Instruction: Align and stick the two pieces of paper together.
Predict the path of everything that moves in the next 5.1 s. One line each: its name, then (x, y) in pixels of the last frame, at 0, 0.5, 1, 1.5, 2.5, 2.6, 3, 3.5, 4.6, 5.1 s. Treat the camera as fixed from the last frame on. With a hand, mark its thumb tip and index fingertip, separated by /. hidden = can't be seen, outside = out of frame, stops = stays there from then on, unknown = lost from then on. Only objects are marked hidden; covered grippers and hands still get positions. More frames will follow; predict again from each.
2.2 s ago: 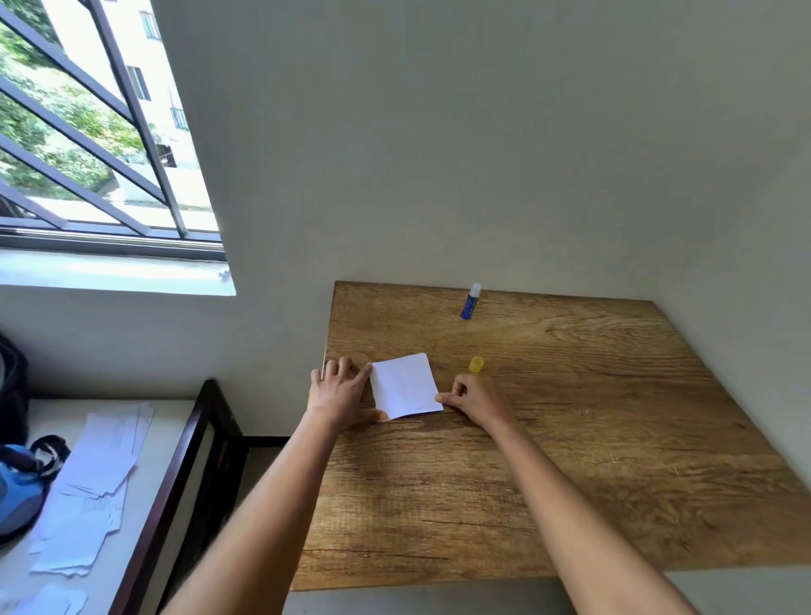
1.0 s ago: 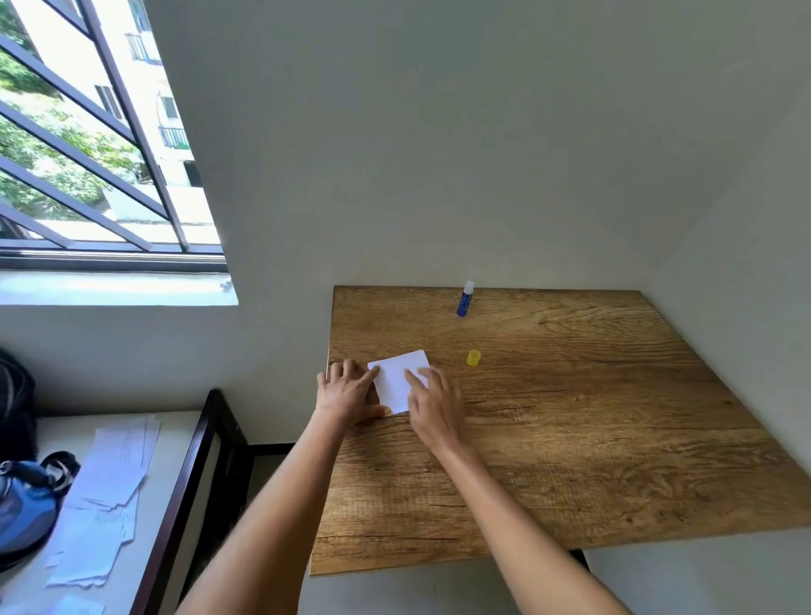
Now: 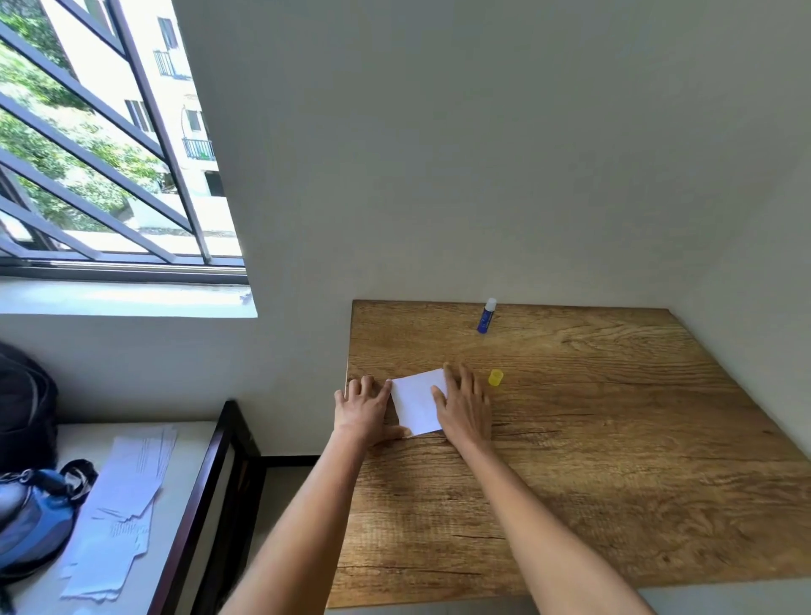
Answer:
white paper squares (stacked pair): (422, 401) (421, 400) (425, 399) (425, 405) (432, 417) (437, 413) (447, 406) (426, 392) (440, 363) (435, 366)
left hand: (408, 429)/(387, 374) (409, 429)/(388, 375) (413, 426)/(386, 385) (403, 404)/(379, 373) (402, 397)/(406, 395) (401, 400)/(407, 393) (410, 374)/(409, 387) (418, 362)/(411, 377) (424, 382)/(421, 385) (422, 376)/(416, 388)
right hand: (435, 386)/(449, 362) (415, 417)/(419, 389) (454, 408)/(476, 400) (451, 417)/(466, 413) (432, 374)/(437, 389) (442, 365)/(455, 385) (450, 356)/(451, 368) (454, 379)/(455, 383) (464, 396)/(461, 405) (463, 384)/(462, 397)

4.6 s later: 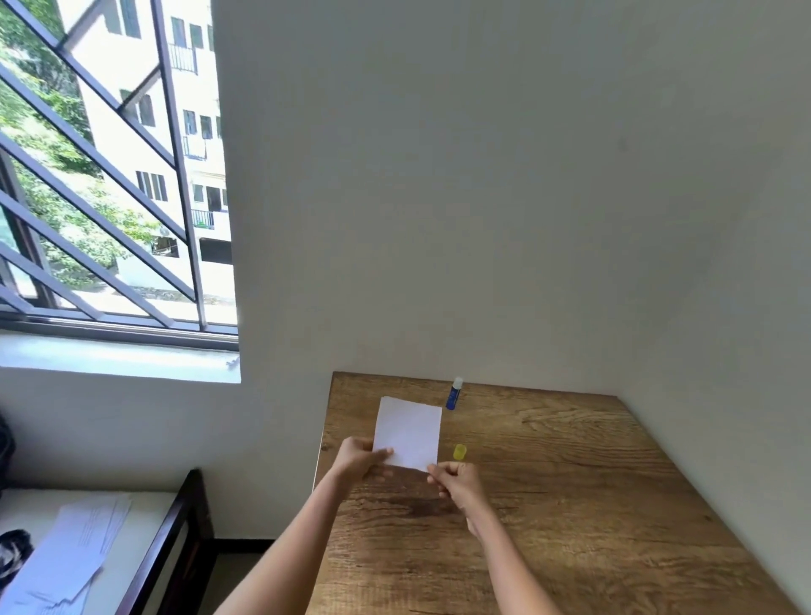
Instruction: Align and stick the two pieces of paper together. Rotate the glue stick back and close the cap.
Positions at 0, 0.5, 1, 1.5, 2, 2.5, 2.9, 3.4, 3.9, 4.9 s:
white paper squares (stacked pair): (408, 434) (403, 436) (404, 463) (407, 469) (404, 470) (439, 445) (516, 422) (512, 404) stops
blue glue stick: (454, 394) (454, 394) (454, 394) (454, 394) (454, 394) (454, 394) (454, 394) (454, 394) (454, 394) (452, 361)
left hand: (392, 451)/(390, 455) (391, 444)/(385, 456) (381, 427)/(382, 438) (392, 430)/(385, 454) (382, 431)/(389, 441) (405, 404)/(416, 431) (492, 430)/(492, 436) (499, 410)/(493, 403) (506, 407)/(504, 405) (457, 367)/(452, 364)
right hand: (428, 466)/(425, 475) (428, 454)/(426, 467) (412, 450)/(418, 447) (417, 431)/(424, 455) (417, 430)/(425, 457) (463, 446)/(455, 453) (543, 424)/(539, 432) (538, 401)/(538, 410) (530, 403)/(532, 400) (451, 377)/(447, 365)

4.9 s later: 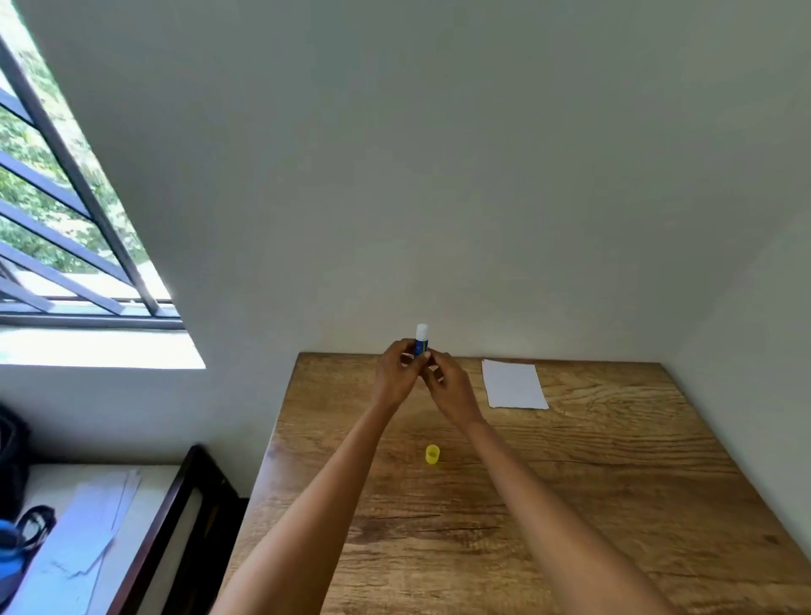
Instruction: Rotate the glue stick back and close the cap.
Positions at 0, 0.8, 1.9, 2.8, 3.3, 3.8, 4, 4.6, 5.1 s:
blue glue stick: (421, 344) (378, 356) (397, 270) (385, 271) (393, 281) (416, 295) (415, 293) (417, 292) (402, 282)
left hand: (425, 352)/(422, 347) (378, 361)/(389, 345) (404, 267)/(410, 256) (391, 271)/(392, 256) (400, 281)/(401, 266) (422, 298)/(424, 281) (421, 294)/(422, 277) (421, 294)/(425, 275) (405, 284)/(409, 269)
right hand: (419, 365)/(416, 348) (358, 375)/(380, 388) (380, 298)/(405, 303) (377, 291)/(392, 292) (380, 299)/(398, 305) (404, 314)/(422, 315) (408, 315)/(407, 320) (407, 314)/(422, 317) (403, 305)/(406, 306)

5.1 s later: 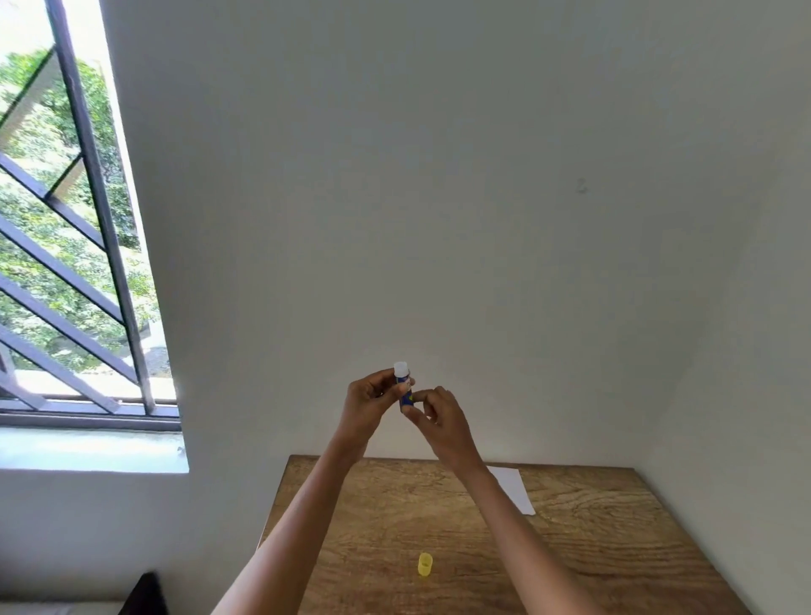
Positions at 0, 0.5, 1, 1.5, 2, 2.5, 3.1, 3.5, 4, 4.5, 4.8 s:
blue glue stick: (404, 384) (403, 386) (402, 385) (401, 380) (397, 380) (396, 391) (397, 389) (390, 404) (401, 409) (410, 411) (406, 412)
left hand: (407, 385)/(411, 373) (404, 385)/(409, 370) (407, 384)/(413, 373) (406, 378)/(412, 367) (399, 382)/(404, 368) (397, 390)/(402, 374) (397, 392)/(402, 376) (394, 407)/(399, 395) (403, 413)/(411, 400) stops
right hand: (404, 404)/(405, 405) (390, 410)/(407, 403) (399, 408)/(405, 382) (401, 405)/(409, 372) (392, 406)/(386, 403) (392, 413)/(388, 408) (392, 405)/(391, 403) (384, 425)/(383, 424) (380, 424)/(394, 417) (389, 427)/(413, 425) (401, 431)/(403, 424)

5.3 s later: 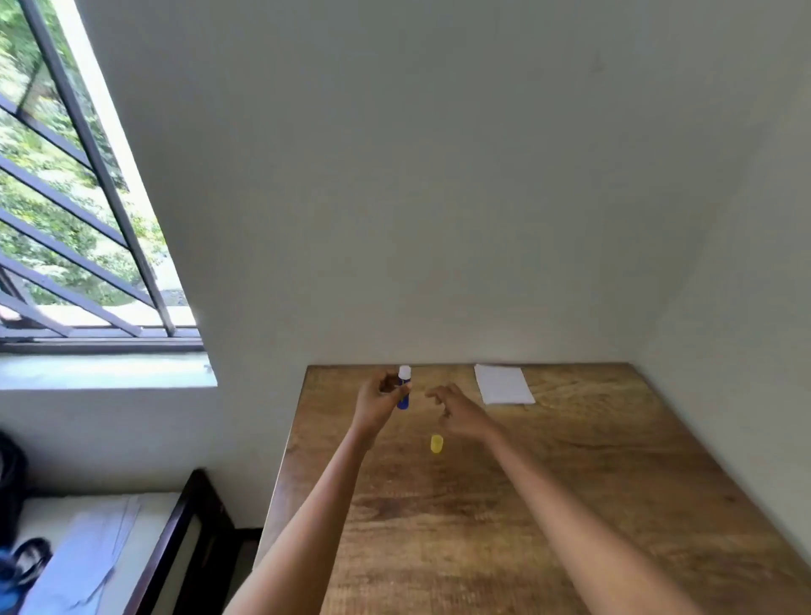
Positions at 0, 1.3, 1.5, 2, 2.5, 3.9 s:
blue glue stick: (404, 388) (404, 339) (400, 336) (404, 339) (413, 343) (435, 365)
yellow glue stick cap: (436, 444) (425, 304) (415, 313) (415, 322) (419, 329) (436, 351)
left hand: (408, 386)/(407, 380) (414, 344)/(410, 337) (410, 341)/(406, 332) (418, 342)/(410, 335) (422, 343)/(416, 337) (433, 372)/(433, 352)
right hand: (441, 417)/(426, 391) (418, 307)/(422, 297) (409, 320)/(416, 304) (412, 326)/(409, 310) (419, 330)/(415, 316) (437, 368)/(430, 369)

